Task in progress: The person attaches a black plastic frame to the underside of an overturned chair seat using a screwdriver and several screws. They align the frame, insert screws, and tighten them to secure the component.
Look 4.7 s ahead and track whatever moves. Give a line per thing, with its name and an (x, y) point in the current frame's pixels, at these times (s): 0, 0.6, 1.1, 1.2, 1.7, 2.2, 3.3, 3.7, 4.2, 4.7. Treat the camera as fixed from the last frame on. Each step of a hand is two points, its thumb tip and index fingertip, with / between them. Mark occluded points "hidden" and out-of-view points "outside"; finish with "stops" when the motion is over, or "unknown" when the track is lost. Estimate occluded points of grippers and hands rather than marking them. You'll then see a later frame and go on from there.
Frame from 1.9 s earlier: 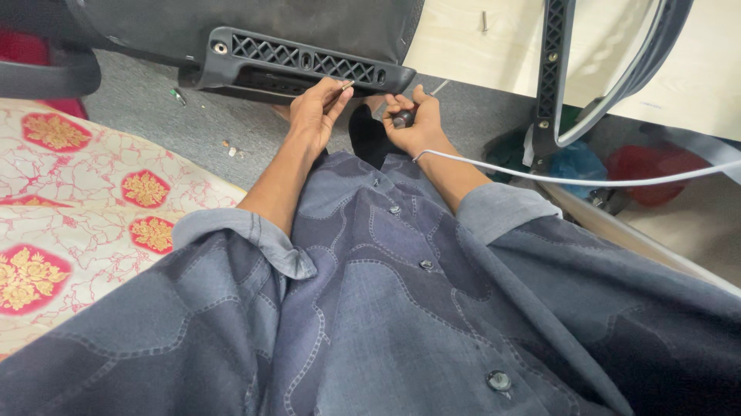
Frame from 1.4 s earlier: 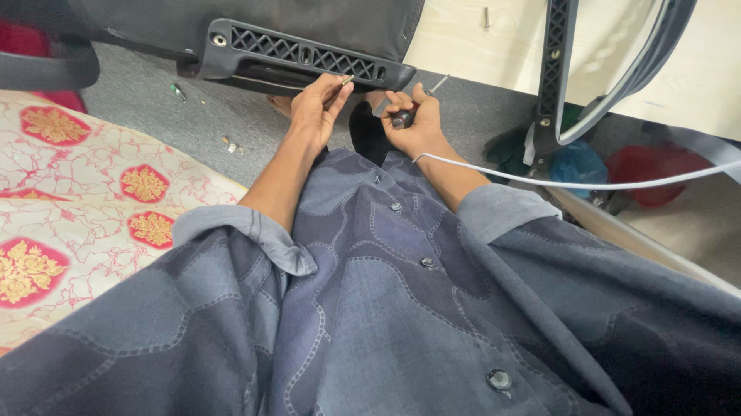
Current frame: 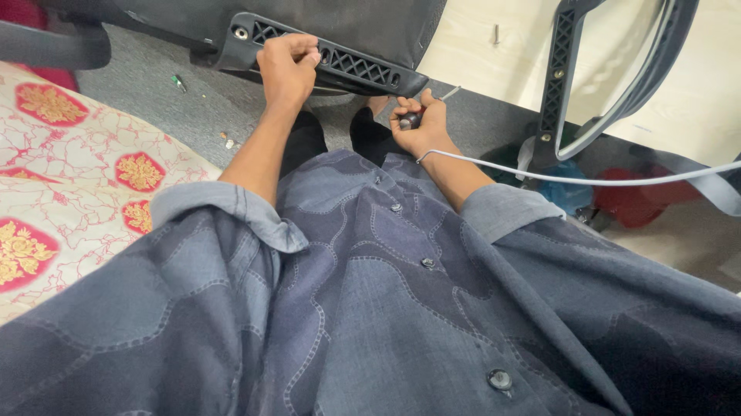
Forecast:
black plastic armrest frame: (322, 61) (321, 60) (322, 63) (323, 64) (323, 65) (324, 66) (311, 103) stops
silver screw: (316, 51) hidden hidden hidden (321, 60) (323, 91) stops
left hand: (316, 52)/(314, 37) (317, 58)/(319, 39) (318, 57)/(313, 25) (318, 57)/(313, 21) (315, 56)/(308, 31) (311, 59)/(304, 37) (308, 93)/(316, 60) stops
right hand: (429, 89)/(407, 96) (428, 88)/(413, 99) (428, 90)/(409, 99) (428, 89)/(411, 100) (429, 88)/(402, 97) (428, 87)/(400, 99) (380, 112)/(382, 89) (373, 107)/(378, 89) (373, 108)/(379, 89) (373, 109)/(372, 90)

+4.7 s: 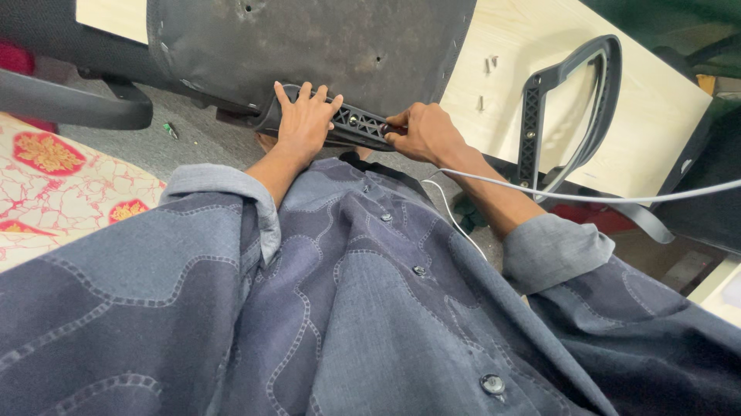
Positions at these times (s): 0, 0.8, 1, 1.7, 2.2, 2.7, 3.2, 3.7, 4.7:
screwdriver with dark red handle: hidden (386, 124) (396, 127) (381, 114) (383, 121) (378, 124) (373, 126) (368, 129) (377, 133)
right hand: (392, 137)/(389, 121) (381, 114)/(376, 134) (382, 111)/(390, 139) (382, 107)/(386, 125) (384, 135)/(381, 109) (373, 133)/(380, 152) (374, 126)/(393, 135) (371, 137)/(380, 145) (380, 142)/(379, 136)

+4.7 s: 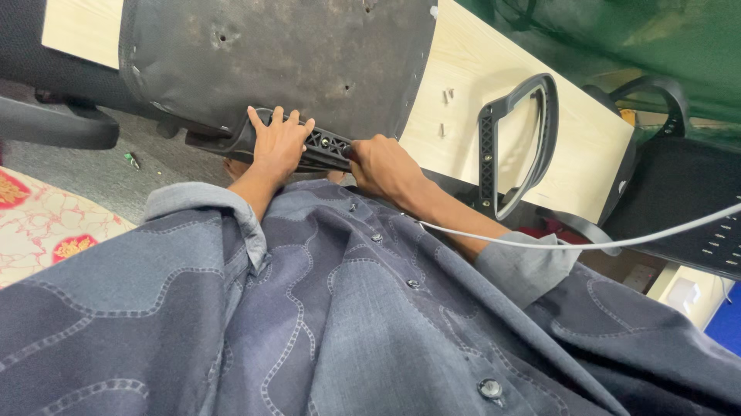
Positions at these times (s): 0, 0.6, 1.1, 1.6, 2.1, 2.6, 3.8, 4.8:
right hand: (356, 163)/(356, 157) (362, 155)/(355, 138) (342, 160)/(357, 146) (347, 153)/(359, 144) (354, 157)/(362, 148) (350, 174)/(357, 145) (350, 159)/(349, 137) (360, 128)/(356, 151)

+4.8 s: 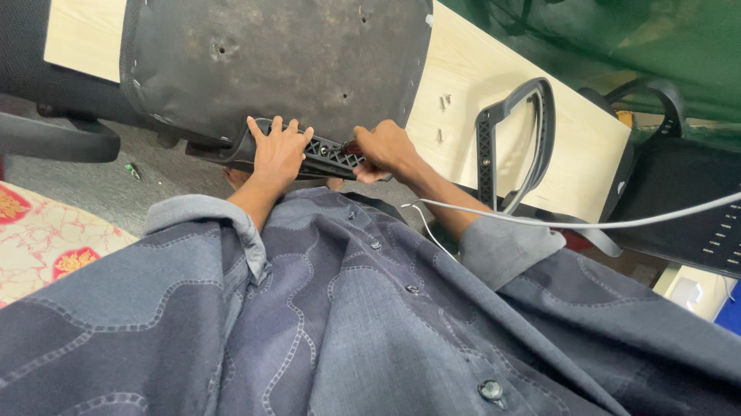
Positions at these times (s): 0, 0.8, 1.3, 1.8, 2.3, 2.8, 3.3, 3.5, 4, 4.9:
screwdriver with dark red handle: (353, 149) (348, 165) (350, 156) (350, 145) (359, 152) (346, 153) (348, 152) hidden hidden hidden
right hand: (357, 131)/(354, 153) (347, 161)/(344, 177) (356, 165)/(353, 156) (351, 152)/(353, 162) (359, 159)/(364, 144) (347, 162)/(353, 168) (351, 158)/(360, 161) (352, 168)/(362, 168) (351, 160)/(351, 173) (341, 173)/(357, 174)

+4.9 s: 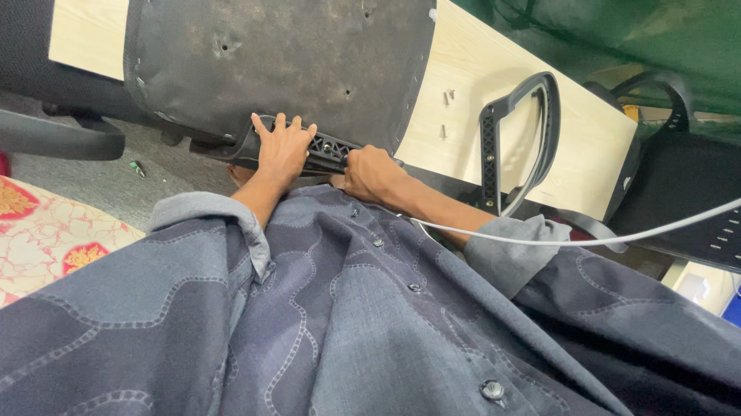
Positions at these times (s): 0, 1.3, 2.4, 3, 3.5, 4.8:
right hand: (343, 173)/(359, 174) (353, 171)/(358, 155) (350, 156)/(354, 172) (350, 164)/(358, 149) (341, 175)/(359, 167) (350, 156)/(354, 164)

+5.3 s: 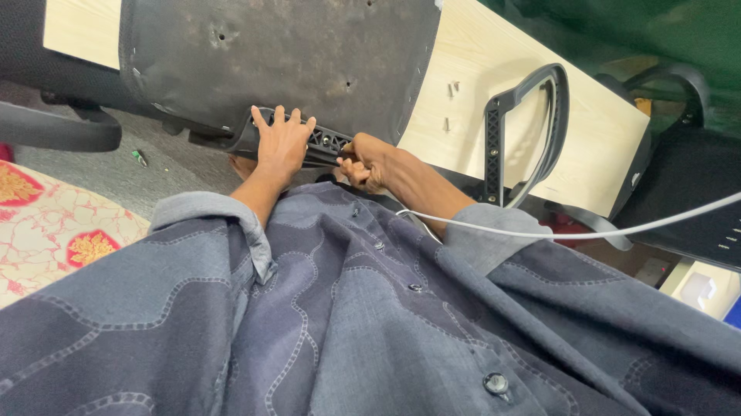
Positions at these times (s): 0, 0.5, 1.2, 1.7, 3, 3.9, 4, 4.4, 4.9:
screwdriver with dark red handle: (348, 156) (372, 174) (460, 142) (474, 101) (466, 109) (431, 133) (422, 132) (383, 125) (358, 84)
black plastic armrest frame: (321, 143) (322, 140) (325, 139) (328, 136) (347, 135) (375, 137) (375, 137) (375, 137) (370, 126)
silver screw: (449, 91) (449, 91) (449, 91) (449, 91) (413, 136) (370, 154) (364, 153) (343, 154) (329, 121)
left hand: (299, 140)/(311, 119) (303, 143)/(311, 115) (301, 130)/(302, 118) (328, 157)/(310, 137) (378, 136)/(375, 140) (378, 147)/(383, 154) (370, 146)/(377, 155) (314, 152)/(316, 158) (305, 137)/(242, 124)
right hand: (346, 151)/(345, 159) (363, 157)/(361, 174) (448, 151)/(452, 173) (478, 120)/(478, 117) (448, 136)/(443, 136) (404, 158)/(399, 155) (395, 158)/(390, 156) (364, 155)/(365, 154) (342, 118)/(344, 115)

